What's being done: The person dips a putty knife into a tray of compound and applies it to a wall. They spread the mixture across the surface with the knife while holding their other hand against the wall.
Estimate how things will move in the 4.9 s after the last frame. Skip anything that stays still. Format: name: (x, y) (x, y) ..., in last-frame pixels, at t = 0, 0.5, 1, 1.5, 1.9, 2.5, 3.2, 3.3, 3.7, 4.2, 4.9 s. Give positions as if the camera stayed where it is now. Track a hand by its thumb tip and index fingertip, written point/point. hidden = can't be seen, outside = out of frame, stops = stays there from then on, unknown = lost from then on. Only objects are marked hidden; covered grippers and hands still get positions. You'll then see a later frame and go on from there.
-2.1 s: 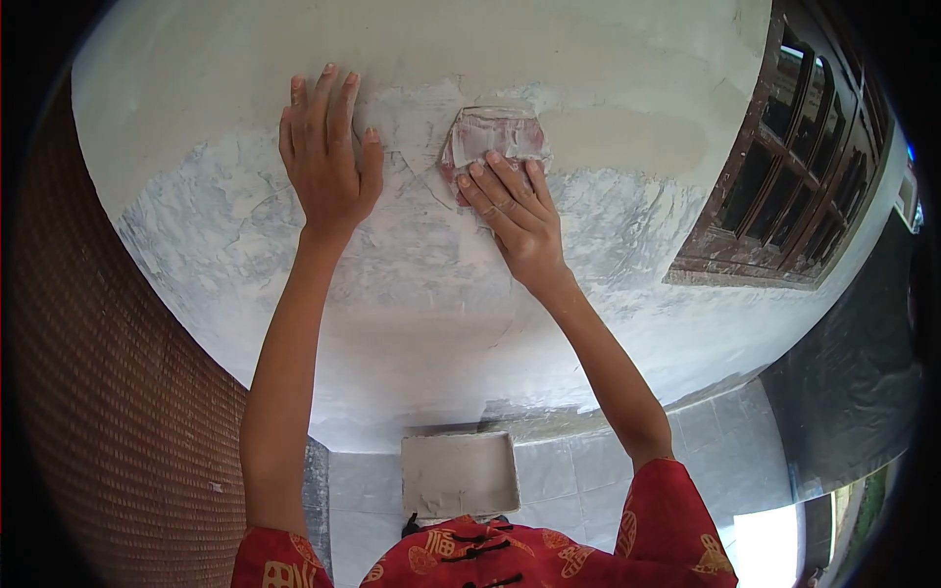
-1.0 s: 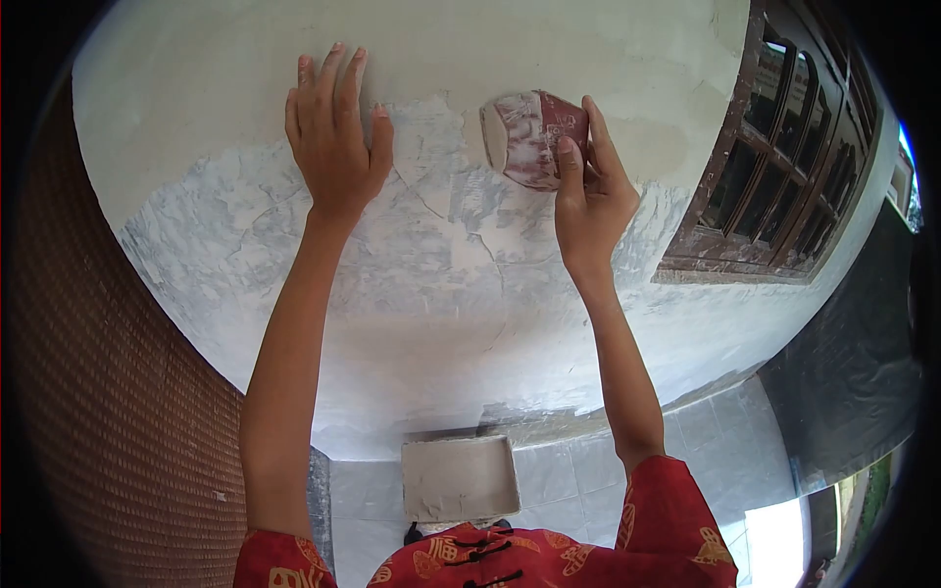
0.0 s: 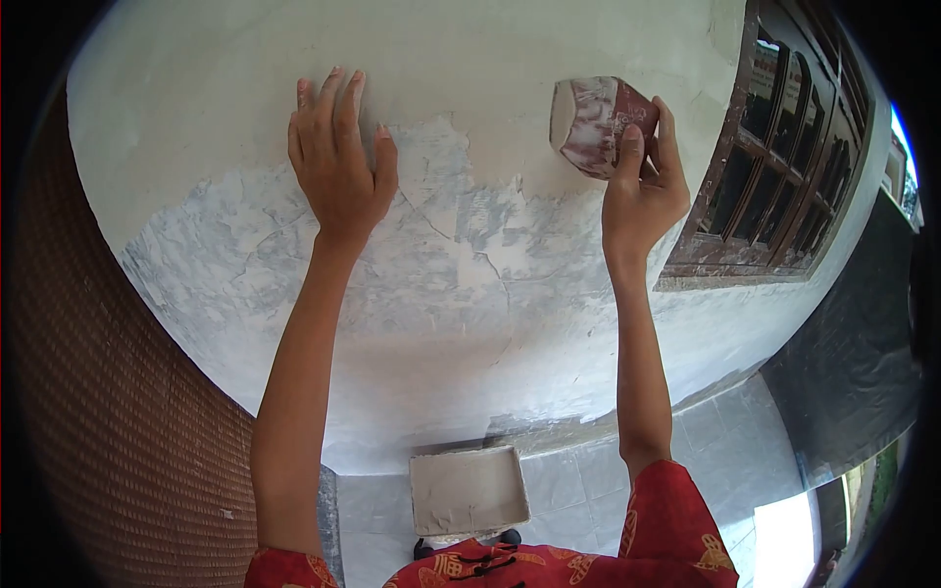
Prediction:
red plastic putty knife: (601, 126) (565, 123) (550, 111) (576, 144) (554, 152) (555, 163) (594, 161) (530, 167) (520, 170) (553, 176) (531, 181)
right hand: (623, 128)/(643, 98) (599, 123)/(618, 89) (593, 110)/(607, 82) (609, 145)/(625, 118) (594, 154)/(609, 125) (588, 166)/(602, 133) (626, 162)/(641, 132) (562, 167)/(575, 137) (550, 173)/(565, 139) (583, 180)/(598, 149) (563, 185)/(575, 152)

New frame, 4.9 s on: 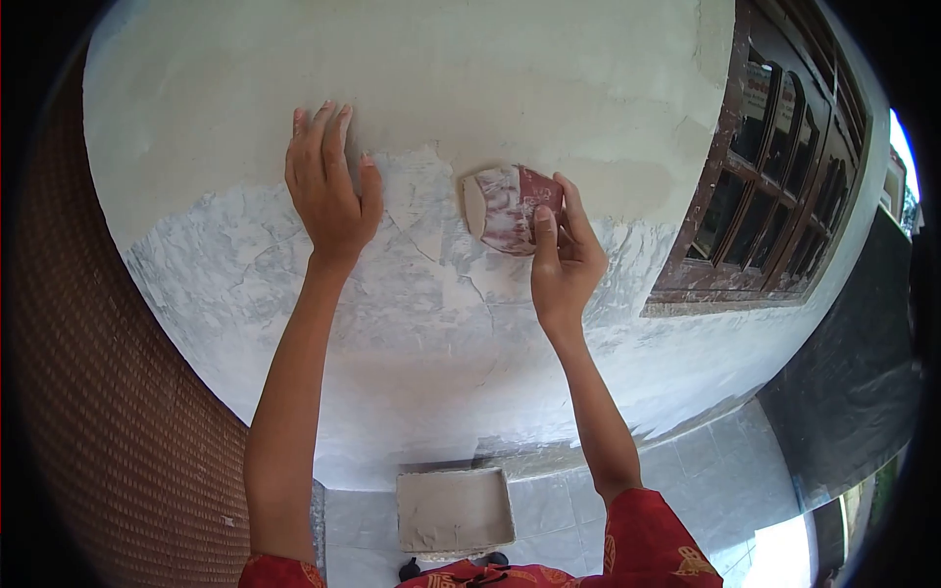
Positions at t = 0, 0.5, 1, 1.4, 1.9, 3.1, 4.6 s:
red plastic putty knife: (512, 207) (502, 176) (545, 188) (539, 209) (568, 208) (559, 193) (513, 174)
right hand: (542, 212)/(555, 179) (532, 181)/(547, 148) (573, 190)/(591, 161) (569, 212)/(584, 184) (590, 210)/(603, 180) (585, 194)/(603, 165) (541, 179)/(556, 151)

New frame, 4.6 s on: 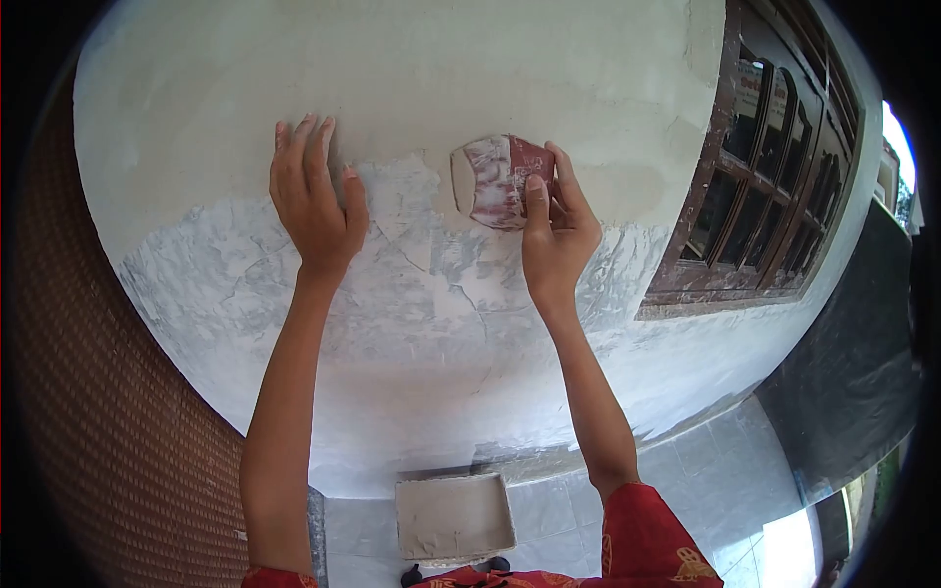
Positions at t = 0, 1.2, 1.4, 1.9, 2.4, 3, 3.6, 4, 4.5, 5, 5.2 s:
red plastic putty knife: (501, 181) (527, 195) (588, 196) (577, 203) (545, 181) (514, 192) (568, 178) (567, 159) (594, 145) (546, 178) (518, 186)
right hand: (531, 185)/(545, 156) (569, 199)/(582, 169) (613, 197)/(629, 169) (606, 207)/(625, 177) (580, 183)/(595, 153) (547, 194)/(560, 162) (601, 178)/(618, 153) (601, 158)/(616, 133) (626, 144)/(644, 115) (580, 178)/(595, 144) (550, 182)/(562, 153)

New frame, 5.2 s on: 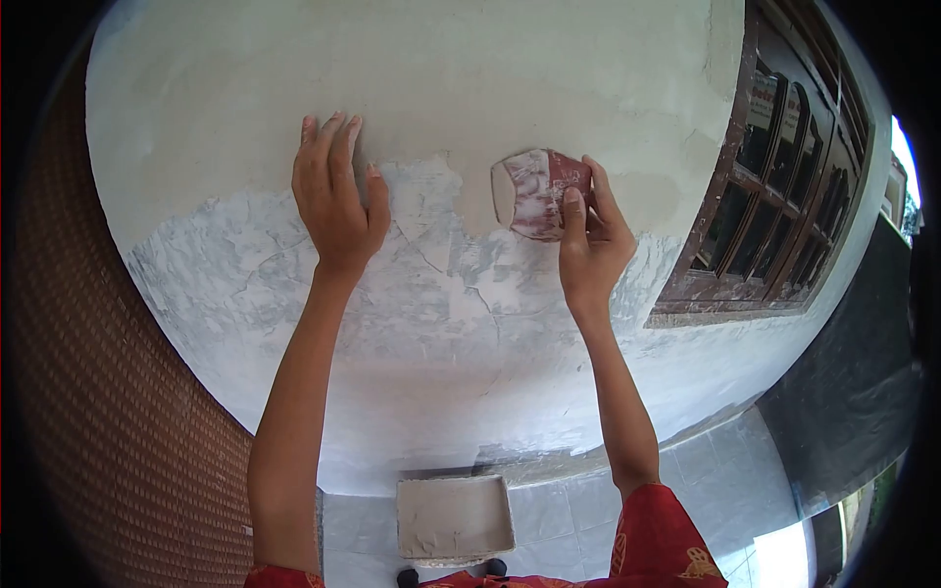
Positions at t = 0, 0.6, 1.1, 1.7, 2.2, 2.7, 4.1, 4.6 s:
red plastic putty knife: (540, 193) (617, 158) (559, 165) (520, 195) (567, 194) (498, 296) (461, 531) (444, 540)
left hand: (368, 163)/(356, 119) (372, 165)/(360, 120) (372, 164)/(363, 120) (375, 165)/(366, 119) (379, 172)/(370, 120) (308, 290)/(277, 237) (387, 542)/(373, 526) (408, 552)/(393, 544)
right hand: (571, 190)/(583, 162) (650, 160)/(664, 136) (596, 162)/(613, 130) (553, 194)/(566, 164) (603, 200)/(624, 167) (536, 311)/(558, 279) (473, 534)/(475, 525) (452, 540)/(448, 532)

